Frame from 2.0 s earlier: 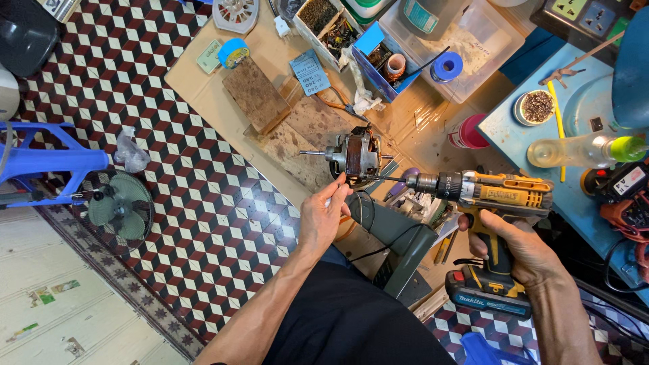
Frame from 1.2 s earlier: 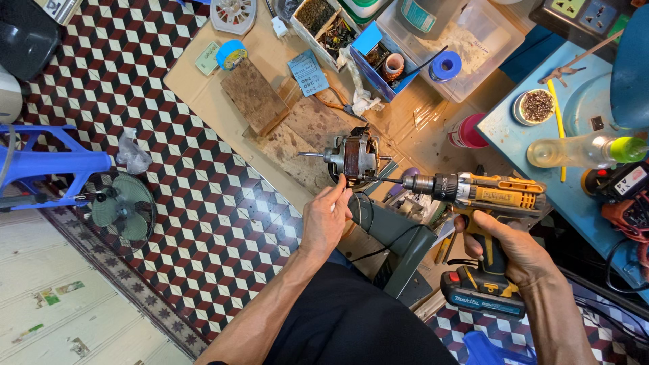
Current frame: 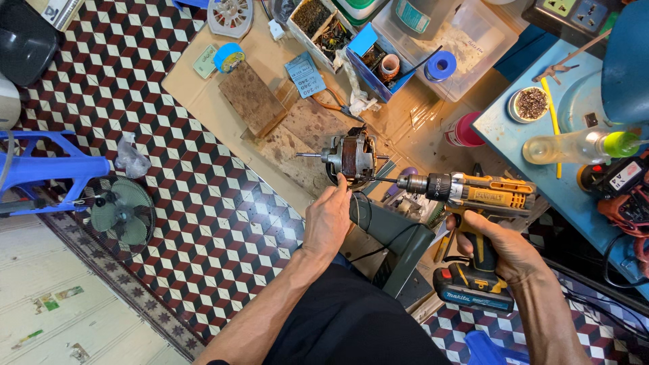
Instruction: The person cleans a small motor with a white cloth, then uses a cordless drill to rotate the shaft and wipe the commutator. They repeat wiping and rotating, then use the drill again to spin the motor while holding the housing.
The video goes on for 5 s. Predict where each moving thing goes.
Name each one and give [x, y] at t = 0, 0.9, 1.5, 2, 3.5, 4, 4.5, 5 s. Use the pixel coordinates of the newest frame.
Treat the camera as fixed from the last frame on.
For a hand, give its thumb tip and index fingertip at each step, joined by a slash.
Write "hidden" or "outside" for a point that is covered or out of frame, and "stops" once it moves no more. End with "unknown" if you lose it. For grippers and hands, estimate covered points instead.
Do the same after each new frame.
yellow and black cordless drill: [481, 218] [515, 316] [481, 243] stops
small white cloth wad: hidden [310, 205] [295, 247] [318, 212] [331, 192] [335, 179] [335, 207] [348, 189]
left hand: [349, 195]/[343, 174] [332, 196]/[327, 173] [322, 235]/[327, 224] [329, 185]/[339, 191] [307, 159]/[312, 167] [362, 152]/[366, 147] [363, 146]/[363, 146] [358, 152]/[363, 150]
right hand: [467, 217]/[456, 212] [510, 305]/[507, 292] [470, 232]/[457, 229] [427, 271]/[430, 265] [326, 200]/[328, 194] [339, 181]/[339, 183] [332, 205]/[336, 206] [342, 190]/[351, 190]

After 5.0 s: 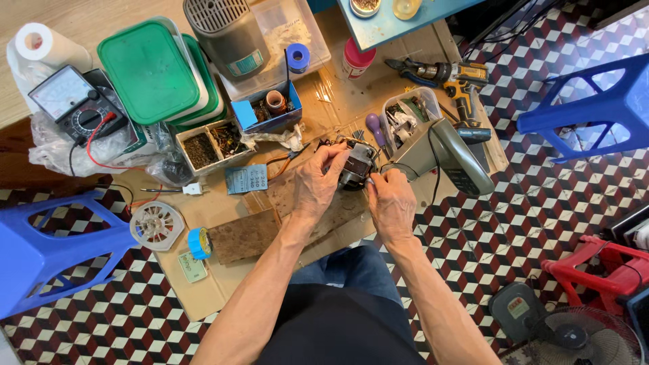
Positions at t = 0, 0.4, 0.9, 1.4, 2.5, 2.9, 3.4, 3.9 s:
small white cloth wad: [370, 178] [383, 184] [396, 171] [407, 159] [401, 180] [406, 174] [380, 186] [396, 189]
right hand: [369, 184]/[372, 176] [387, 194]/[388, 181] [393, 176]/[390, 172] [413, 160]/[409, 155] [403, 186]/[406, 179] [403, 185]/[406, 175] [382, 193]/[382, 180] [396, 199]/[397, 189]

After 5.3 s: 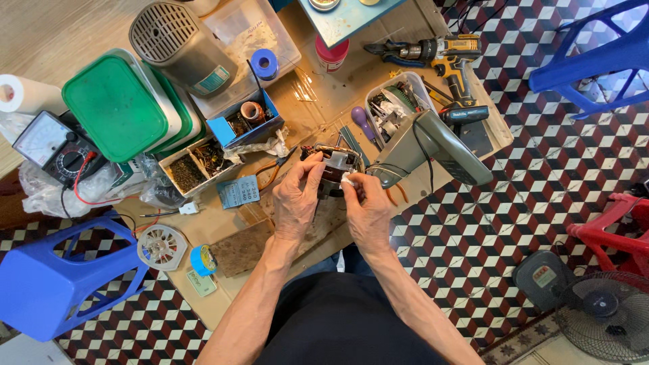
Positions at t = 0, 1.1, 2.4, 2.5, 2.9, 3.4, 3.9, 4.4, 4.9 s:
small white cloth wad: [347, 178] [357, 172] [348, 162] [349, 163] [335, 169] [344, 182] [325, 179] [354, 189] [348, 189]
thin metal pin: hidden hidden hidden hidden hidden [286, 193] [288, 203] [300, 200] [306, 202]
left hand: [322, 168]/[320, 163] [322, 168]/[320, 165] [323, 168]/[321, 163] [322, 169]/[320, 164] [308, 164]/[316, 163] [272, 192]/[283, 192] [273, 200]/[286, 203] [285, 199]/[298, 198] [285, 202]/[301, 199]
right hand: [348, 183]/[350, 179] [364, 167]/[360, 166] [350, 178]/[346, 165] [352, 179]/[347, 168] [335, 179]/[336, 174] [344, 188]/[347, 184] [334, 188]/[334, 182] [367, 185]/[368, 174] [351, 188]/[351, 179]

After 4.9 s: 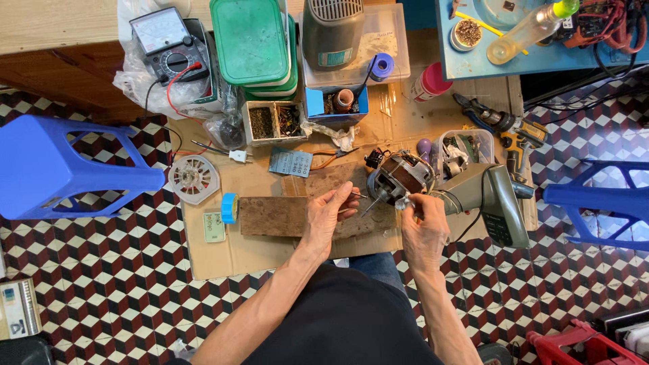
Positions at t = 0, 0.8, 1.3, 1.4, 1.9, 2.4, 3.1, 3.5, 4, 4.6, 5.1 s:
fan motor on grey stand: [401, 177] [401, 177] [401, 177] [401, 177] [401, 177] [401, 177] [387, 180] [394, 180] [401, 172] [435, 165] [411, 174]
small white cloth wad: [405, 202] [368, 207] [379, 210] [380, 208] [352, 192] hidden hidden hidden hidden hidden hidden
left hand: [347, 187]/[356, 192] [366, 201]/[364, 194] [381, 210]/[389, 210] [383, 206]/[391, 206] [350, 190]/[352, 180] [399, 207]/[403, 212] [351, 218]/[349, 217] [365, 175]/[361, 177] [369, 169]/[369, 182] [394, 137]/[404, 160] [371, 143]/[374, 166]
right hand: [408, 201]/[411, 194] [377, 214]/[375, 205] [387, 222]/[388, 212] [390, 218]/[391, 207] [482, 179]/[480, 160] [526, 151]/[521, 138] [426, 217]/[422, 186] [438, 224]/[445, 201] [447, 221]/[452, 199] [476, 209]/[489, 184] [467, 184]/[463, 179]

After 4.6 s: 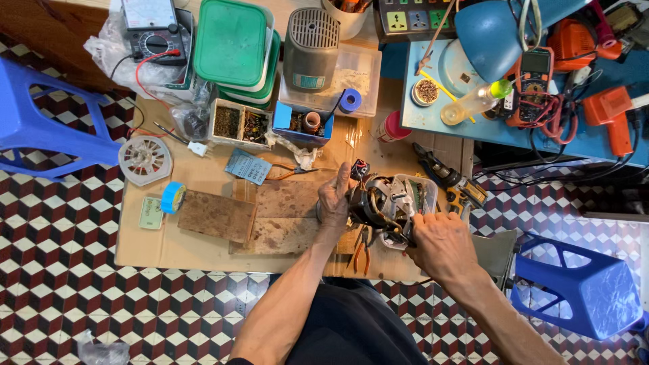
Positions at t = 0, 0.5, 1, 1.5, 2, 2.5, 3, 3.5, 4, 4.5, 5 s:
fan motor on grey stand: [378, 201] [357, 205] [357, 205] [345, 205] [346, 205] stops
left hand: [347, 166]/[354, 190] [326, 166]/[326, 189] [335, 191]/[342, 199] [322, 170]/[331, 175] [331, 172]/[330, 169] [343, 174]/[335, 157] [342, 179]/[337, 166] [343, 169]/[338, 167] [345, 182]/[345, 176] [344, 181]/[349, 168] [347, 222]/[356, 174]
right hand: [407, 251]/[423, 230] [406, 226]/[404, 220] [396, 222]/[395, 215] [384, 219]/[382, 212] [385, 224]/[378, 200] [384, 227]/[379, 207] [384, 226]/[380, 207] [384, 226]/[381, 206] [383, 228]/[381, 208] [380, 227]/[379, 209] [373, 224]/[371, 216]

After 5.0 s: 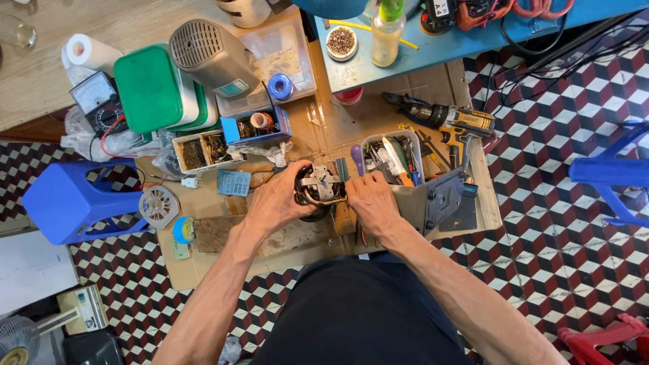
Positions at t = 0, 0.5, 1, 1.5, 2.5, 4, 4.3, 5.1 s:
yellow and black cordless drill: [456, 129] [456, 129] [456, 129] [456, 129] [603, 184] [404, 183] [355, 157] [330, 157]
fan motor on grey stand: [319, 186] [323, 205] [325, 204] [314, 200] [320, 197] [330, 190] [328, 190] [328, 197]
left hand: [315, 210]/[308, 161] [318, 235]/[321, 194] [318, 233]/[318, 191] [303, 227]/[299, 177] [310, 218]/[302, 178] [331, 207]/[314, 170] [328, 210]/[301, 158] [335, 217]/[300, 164]
right hand: [361, 197]/[356, 190] [376, 196]/[371, 172] [362, 209]/[362, 191] [488, 133]/[500, 133] [568, 199]/[575, 177] [394, 208]/[398, 190] [345, 187]/[348, 167] [328, 185]/[334, 171]

